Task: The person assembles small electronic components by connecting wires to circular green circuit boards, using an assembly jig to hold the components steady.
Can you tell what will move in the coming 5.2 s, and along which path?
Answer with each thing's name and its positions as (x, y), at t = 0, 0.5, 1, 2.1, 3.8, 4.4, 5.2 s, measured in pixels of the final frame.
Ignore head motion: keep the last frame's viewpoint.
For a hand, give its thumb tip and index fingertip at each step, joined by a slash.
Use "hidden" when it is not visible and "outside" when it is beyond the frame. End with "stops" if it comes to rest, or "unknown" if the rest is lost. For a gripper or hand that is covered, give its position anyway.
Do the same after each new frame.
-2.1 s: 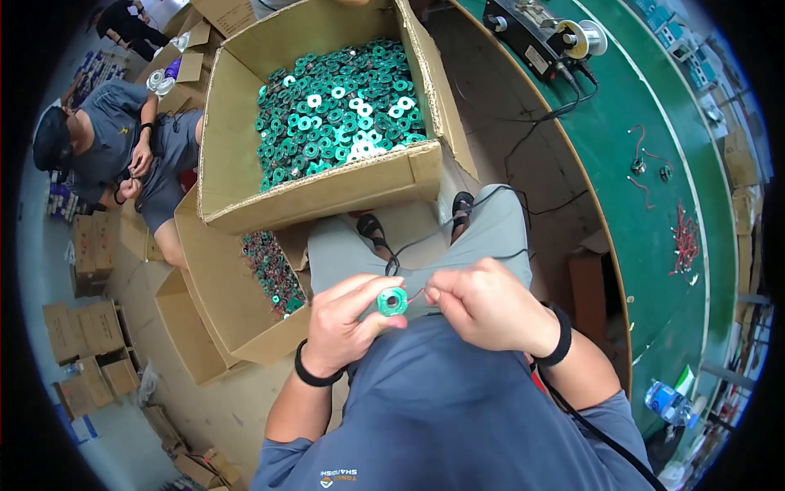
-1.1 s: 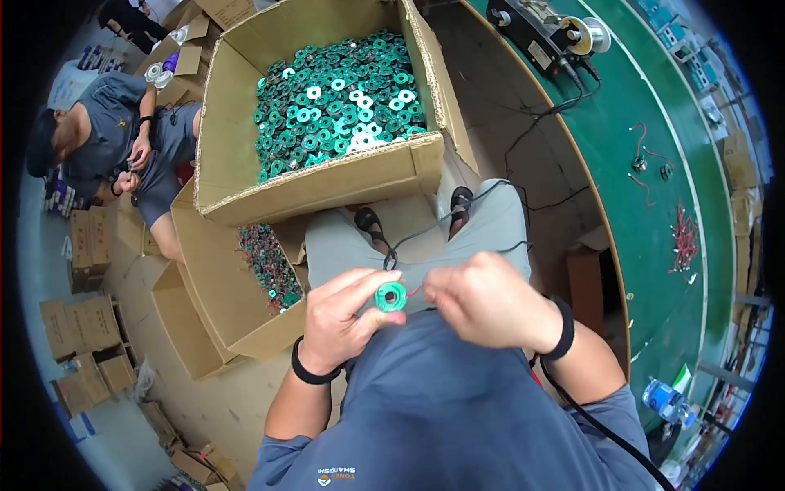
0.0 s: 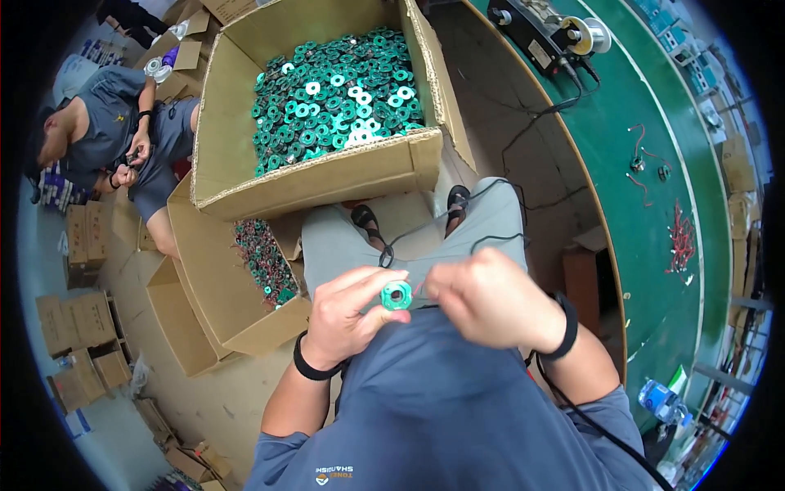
round green circuit board component: (396, 295) (395, 299) (395, 291) (395, 290) (399, 292) (394, 291) (306, 116)
thin red and black wire: (421, 290) (412, 310) (420, 277) (422, 280) (406, 301) (433, 264) (605, 179)
left hand: (411, 319)/(401, 275) (410, 316)/(401, 274) (412, 310)/(402, 269) (411, 310)/(402, 272) (407, 308)/(398, 271) (408, 311)/(398, 273) (317, 128)/(310, 102)
right hand: (439, 316)/(435, 320) (440, 309)/(438, 314) (436, 288)/(441, 294) (447, 301)/(439, 306) (440, 289)/(435, 290) (444, 292)/(447, 291) (608, 188)/(597, 189)

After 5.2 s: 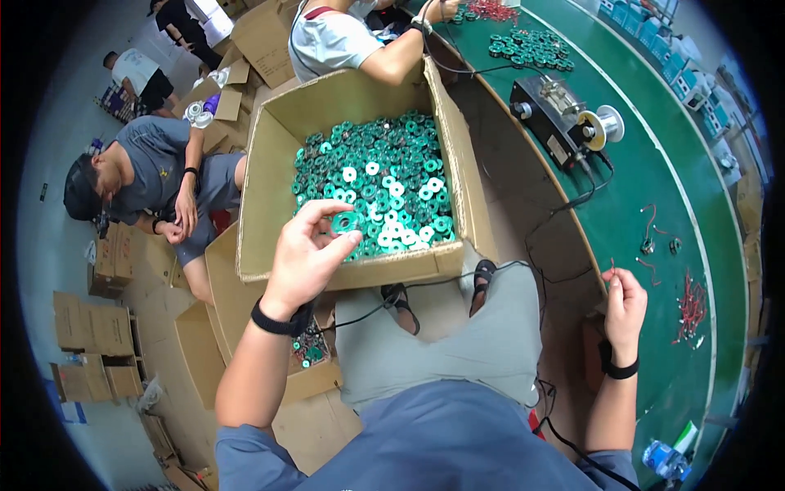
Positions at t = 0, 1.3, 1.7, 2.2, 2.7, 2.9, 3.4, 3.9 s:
round green circuit board component: (345, 223) (315, 147) hidden hidden hidden hidden hidden hidden
thin red and black wire: (612, 266) (626, 293) (617, 293) (525, 335) (588, 298) (675, 286) hidden hidden
round green circuit board component: (648, 247) (648, 247) (648, 247) (648, 247) (648, 247) (648, 247) (648, 247) (627, 250)
left hand: (355, 235)/(348, 210) (323, 148)/(310, 146) (309, 124)/(297, 126) (389, 340)/(397, 309) (366, 383)/(370, 361) (367, 371)/(371, 349) (386, 355)/(391, 333) (403, 359)/(410, 339)
right hand: (614, 276)/(605, 276) (622, 297)/(613, 299) (619, 301)/(612, 301) (536, 346)/(527, 345) (598, 319)/(593, 310) (673, 295)/(671, 292) (641, 259)/(658, 241) (610, 262)/(627, 247)

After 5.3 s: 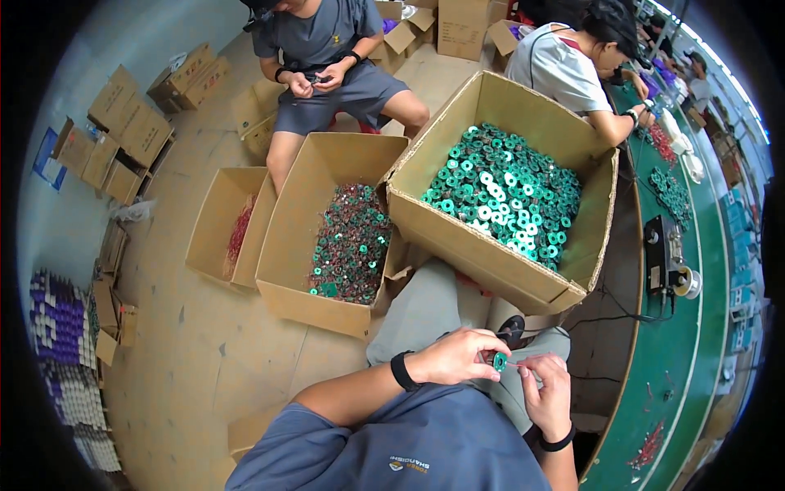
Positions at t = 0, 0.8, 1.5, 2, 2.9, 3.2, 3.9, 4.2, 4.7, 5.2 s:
round green circuit board component: (500, 362) (502, 358) (491, 354) (480, 353) (488, 341) stops
thin red and black wire: (525, 362) (519, 362) (506, 363) (511, 360) (515, 353) (518, 358) (520, 353) stops
left hand: (496, 379)/(507, 355) (498, 377)/(512, 352) (488, 371)/(503, 346) (482, 370)/(494, 346) (488, 351)/(497, 343) (488, 350)/(498, 341) (487, 344)/(497, 332) stops
right hand: (522, 370)/(521, 368) (528, 370)/(524, 366) (516, 368)/(508, 374) (508, 377)/(503, 380) (510, 359)/(506, 360) (511, 359)/(507, 362) (505, 361)/(502, 360) (507, 367)/(502, 369) (518, 358)/(512, 358) (511, 361)/(508, 361)

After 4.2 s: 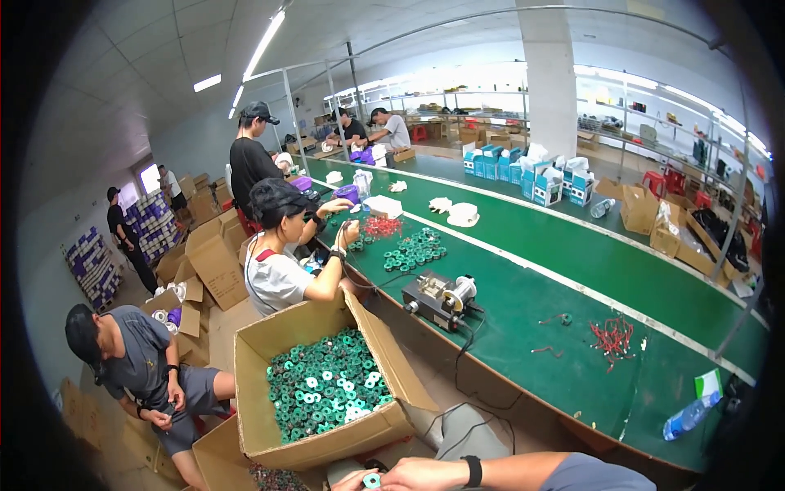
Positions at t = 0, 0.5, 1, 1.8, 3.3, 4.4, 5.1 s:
round green circuit board component: (372, 481) (369, 478) (371, 480) (373, 483) (390, 481) (384, 477) (288, 393)
thin red and black wire: (384, 472) (383, 470) (380, 472) hidden (398, 471) (418, 458) (540, 383)
left hand: (376, 483)/(376, 473) (373, 482)/(373, 472) (373, 484)/(373, 474) (377, 486)/(377, 475) (397, 487)/(387, 470) (393, 488)/(383, 465) (294, 398)/(288, 386)
right hand: (387, 486)/(393, 487) (390, 474)/(393, 476) (386, 481)/(391, 481) (393, 485)/(398, 482) (414, 476)/(416, 474) (434, 461)/(433, 463) (542, 387)/(537, 393)

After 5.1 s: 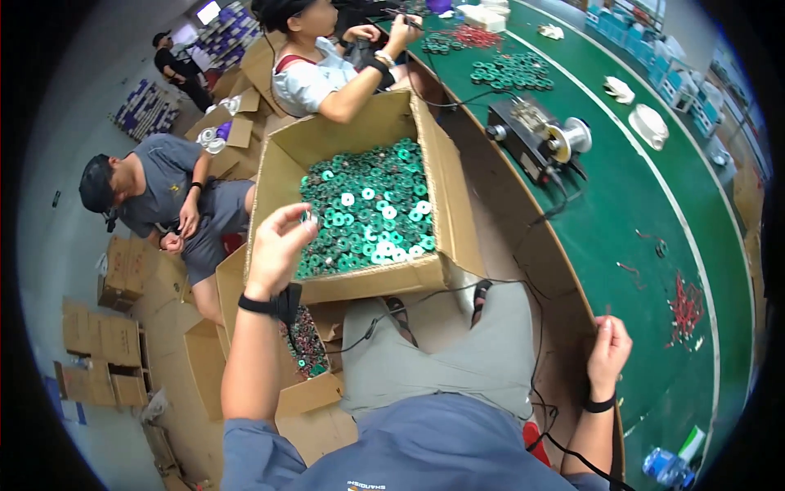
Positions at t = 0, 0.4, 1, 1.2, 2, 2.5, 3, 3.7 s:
round green circuit board component: (307, 218) (317, 176) (334, 175) (302, 186) (308, 170) hidden hidden hidden
thin red and black wire: (607, 313) (623, 309) (630, 331) (632, 330) (622, 318) (640, 287) (701, 288) hidden
left hand: (311, 226)/(310, 209) (328, 176)/(319, 172) (341, 175)/(328, 172) (309, 184)/(296, 186) (309, 169)/(297, 168) (295, 228)/(301, 223) (343, 242)/(342, 233) (345, 243)/(342, 236)
right hand: (607, 321)/(598, 323) (620, 319)/(611, 321) (627, 336)/(620, 337) (628, 338)/(620, 339) (618, 325)/(611, 326) (639, 296)/(633, 293) (667, 286)/(681, 275) (646, 269)/(654, 252)

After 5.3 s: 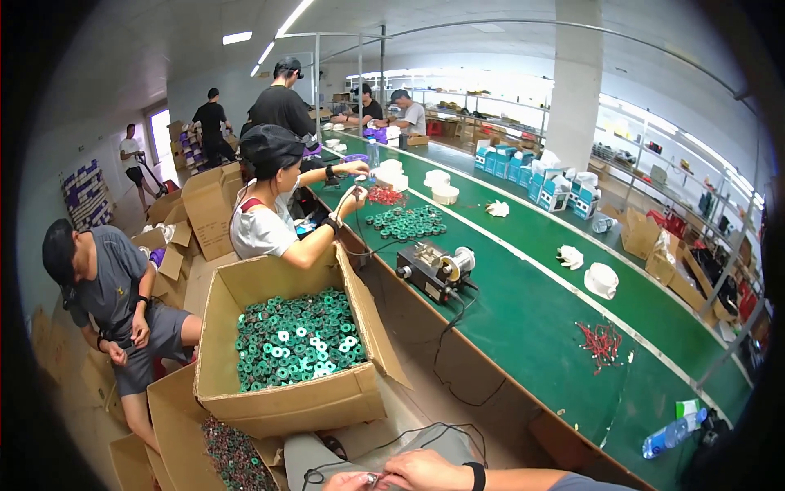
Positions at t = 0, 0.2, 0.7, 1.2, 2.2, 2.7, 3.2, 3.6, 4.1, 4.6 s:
round green circuit board component: (372, 480) (380, 480) (377, 478) (374, 466) (364, 470) (355, 473) (348, 475) (349, 477) (336, 475) (343, 477)
thin red and black wire: (386, 481) (384, 470) (384, 471) (384, 462) (377, 466) (369, 472) (364, 472) (362, 477) (349, 472) (357, 476)
left hand: (365, 476)/(379, 480) (376, 480)/(384, 469) (384, 489)/(380, 471) (385, 481)/(379, 456) (376, 482)/(369, 463) (370, 484)/(363, 469) (363, 485)/(357, 471) (363, 487)/(357, 471) (351, 484)/(344, 470) (358, 490)/(350, 474)
right hand: (383, 482)/(387, 478) (382, 477)/(387, 474) (389, 472)/(389, 469) (392, 462)/(395, 470) (384, 469)/(386, 473) (380, 475)/(378, 480) (379, 475)/(376, 475) (375, 481)/(374, 480) (369, 478)/(361, 479) (373, 482)/(370, 481)

